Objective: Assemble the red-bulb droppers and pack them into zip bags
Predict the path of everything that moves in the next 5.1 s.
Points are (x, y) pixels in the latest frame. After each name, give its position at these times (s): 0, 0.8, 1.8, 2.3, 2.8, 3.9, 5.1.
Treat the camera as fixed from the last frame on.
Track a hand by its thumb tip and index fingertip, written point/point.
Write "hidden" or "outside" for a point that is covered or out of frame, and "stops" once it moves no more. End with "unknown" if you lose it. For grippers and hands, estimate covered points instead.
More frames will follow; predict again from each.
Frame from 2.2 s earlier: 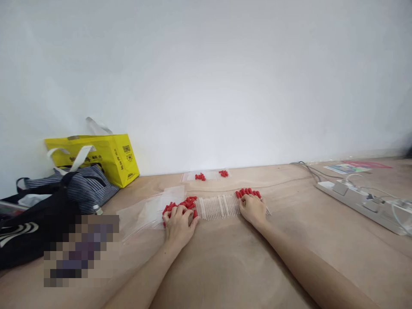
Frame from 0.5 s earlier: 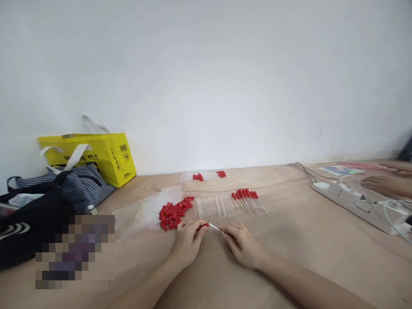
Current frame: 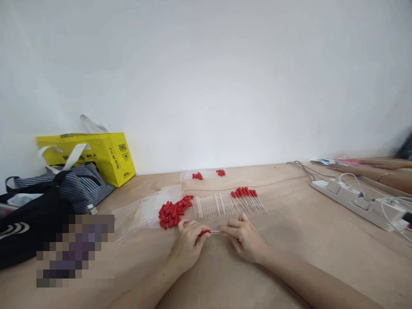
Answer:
clear glass dropper tube: hidden hidden hidden hidden hidden (228, 220) (219, 235)
left hand: (209, 232)/(210, 237) (212, 239)/(213, 244) (193, 224)/(193, 213) (189, 218)/(186, 211) (179, 209)/(175, 205) (201, 241)/(207, 230) (210, 236)/(210, 241)
right hand: (228, 233)/(220, 236) (226, 234)/(221, 240) (243, 200)/(242, 200) (236, 199)/(237, 202) (238, 200)/(237, 203) (235, 223)/(233, 229) (229, 235)/(224, 241)

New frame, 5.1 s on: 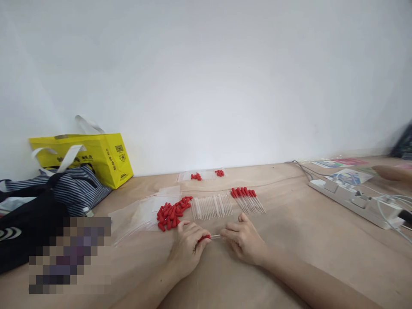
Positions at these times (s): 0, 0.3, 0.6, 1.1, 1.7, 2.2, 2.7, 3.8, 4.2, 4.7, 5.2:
red rubber bulb: (205, 238) (206, 240) (205, 241) (205, 241) (229, 196) stops
clear glass dropper tube: (218, 236) (218, 237) (217, 238) (217, 237) (238, 203) hidden hidden hidden hidden hidden hidden
red rubber bulb: hidden hidden hidden hidden hidden hidden hidden (203, 227) (203, 227) (205, 233) (205, 236)
clear glass dropper tube: hidden hidden hidden hidden hidden hidden hidden (219, 226) (217, 229) (217, 232) (217, 235)
left hand: (209, 237)/(210, 242) (209, 240)/(210, 244) (210, 240)/(210, 245) (210, 239)/(211, 246) (190, 220)/(189, 212) (185, 226)/(182, 220) (180, 220)/(179, 222) (204, 228)/(206, 230) (205, 228)/(208, 230) (208, 233)/(209, 237) (209, 238)/(209, 241)
right hand: (228, 236)/(224, 242) (225, 238)/(220, 243) (223, 236)/(220, 243) (221, 235)/(219, 243) (240, 208)/(236, 204) (234, 200)/(234, 203) (230, 199)/(233, 203) (226, 229)/(224, 236) (223, 234)/(219, 240) (226, 233)/(222, 239) (223, 234)/(223, 242)

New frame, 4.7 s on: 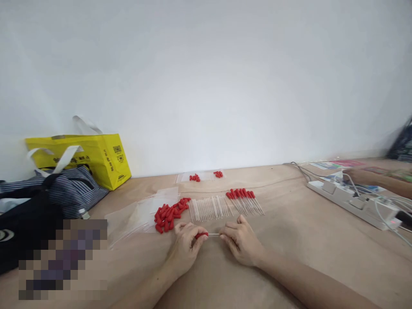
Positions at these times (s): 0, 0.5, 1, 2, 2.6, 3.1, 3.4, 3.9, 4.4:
red rubber bulb: (203, 235) (203, 238) (207, 221) (225, 196) stops
clear glass dropper tube: (216, 234) (216, 237) (219, 226) hidden hidden hidden hidden hidden hidden
red rubber bulb: hidden hidden hidden hidden hidden (203, 234) (204, 230) (201, 231) (206, 242)
clear glass dropper tube: hidden hidden hidden hidden hidden (225, 221) (217, 230) (213, 233) (217, 239)
left hand: (206, 235)/(207, 239) (208, 240)/(207, 244) (198, 230)/(200, 219) (176, 218)/(172, 214) (170, 215)/(169, 217) (200, 235)/(203, 235) (204, 232)/(210, 233) (205, 231)/(208, 234) (209, 242)/(210, 248)
right hand: (224, 235)/(220, 241) (221, 236)/(221, 244) (225, 228)/(223, 235) (229, 203)/(231, 207) (230, 201)/(232, 205) (233, 227)/(225, 227) (224, 234)/(219, 238) (220, 239)/(214, 243) (226, 237)/(221, 242)

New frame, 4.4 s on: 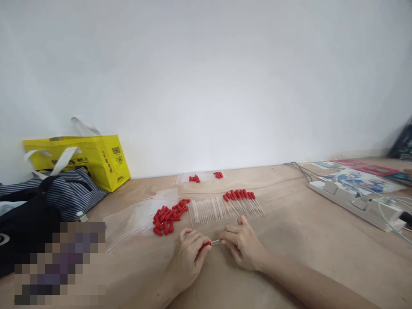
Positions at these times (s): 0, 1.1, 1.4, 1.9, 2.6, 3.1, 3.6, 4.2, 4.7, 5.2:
red rubber bulb: (206, 245) (202, 244) (203, 245) (225, 197) (225, 198) hidden hidden hidden hidden hidden
clear glass dropper tube: (218, 242) (215, 242) (216, 246) (232, 206) hidden hidden hidden hidden hidden hidden
red rubber bulb: hidden hidden hidden hidden hidden hidden (192, 223) (203, 239) (202, 233) (200, 236)
clear glass dropper tube: hidden hidden hidden hidden hidden hidden (227, 200) (221, 227) (216, 234) (213, 237)
left hand: (208, 245)/(210, 251) (206, 244)/(206, 250) (206, 245)/(206, 251) (177, 226)/(177, 211) (174, 226)/(173, 217) (174, 217)/(175, 216) (184, 224)/(187, 223) (205, 242)/(208, 242) (204, 234)/(206, 236) (203, 236)/(206, 240)
right hand: (226, 240)/(221, 245) (225, 241)/(220, 246) (222, 248)/(220, 251) (236, 206)/(236, 213) (226, 207)/(230, 212) (225, 205)/(228, 209) (226, 202)/(228, 208) (228, 232)/(222, 234) (222, 239)/(218, 243) (222, 240)/(217, 245)

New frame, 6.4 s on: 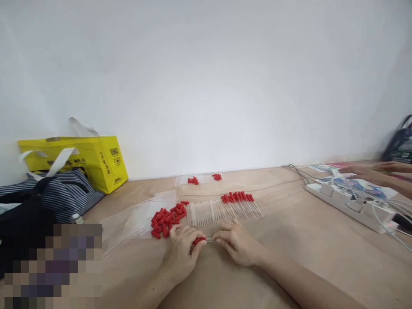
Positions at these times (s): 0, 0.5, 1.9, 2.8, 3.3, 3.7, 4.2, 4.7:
red rubber bulb: (200, 240) (236, 193) hidden hidden hidden hidden hidden hidden
clear glass dropper tube: (212, 239) (242, 203) hidden hidden hidden hidden hidden hidden
red rubber bulb: hidden hidden hidden hidden (198, 229) (197, 235) (200, 242) (201, 236)
clear glass dropper tube: hidden hidden hidden (221, 220) (210, 231) (210, 235) (213, 240) (213, 235)
left hand: (205, 241)/(205, 246) (184, 231)/(185, 222) (175, 222)/(176, 220) (181, 219)/(182, 220) (199, 230)/(203, 230) (200, 234)/(202, 238) (203, 240)/(204, 246) (204, 236)/(205, 240)
right hand: (218, 240)/(213, 245) (243, 201)/(241, 201) (229, 206)/(231, 207) (227, 227)/(225, 230) (219, 238)/(214, 241) (218, 238)/(213, 243) (221, 239)/(214, 243) (217, 235)/(212, 238)

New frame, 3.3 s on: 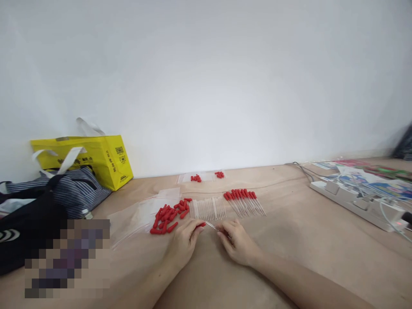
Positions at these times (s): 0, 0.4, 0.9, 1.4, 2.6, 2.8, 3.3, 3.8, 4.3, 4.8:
red rubber bulb: (201, 225) (199, 230) (203, 237) (204, 231) (222, 197) stops
clear glass dropper tube: (212, 227) (213, 231) (215, 235) (215, 230) hidden hidden hidden hidden hidden hidden
red rubber bulb: hidden hidden hidden hidden hidden hidden (187, 223) (199, 230) (199, 236) (201, 243)
clear glass dropper tube: hidden hidden hidden hidden hidden hidden (223, 201) (212, 230) (211, 235) (212, 239)
left hand: (201, 226)/(205, 226) (203, 229)/(204, 234) (206, 235)/(207, 241) (206, 232)/(208, 236) (180, 224)/(179, 223) (180, 223)/(179, 223) (188, 226)/(189, 226) (202, 232)/(205, 232) (202, 235)/(205, 240) (204, 243)/(206, 248)
right hand: (221, 234)/(217, 237) (220, 234)/(215, 238) (223, 235)/(216, 238) (219, 231)/(214, 233) (227, 203)/(227, 206) (225, 204)/(227, 207) (227, 207)/(226, 208) (223, 237)/(213, 235) (224, 238)/(211, 236) (221, 239)/(213, 242)

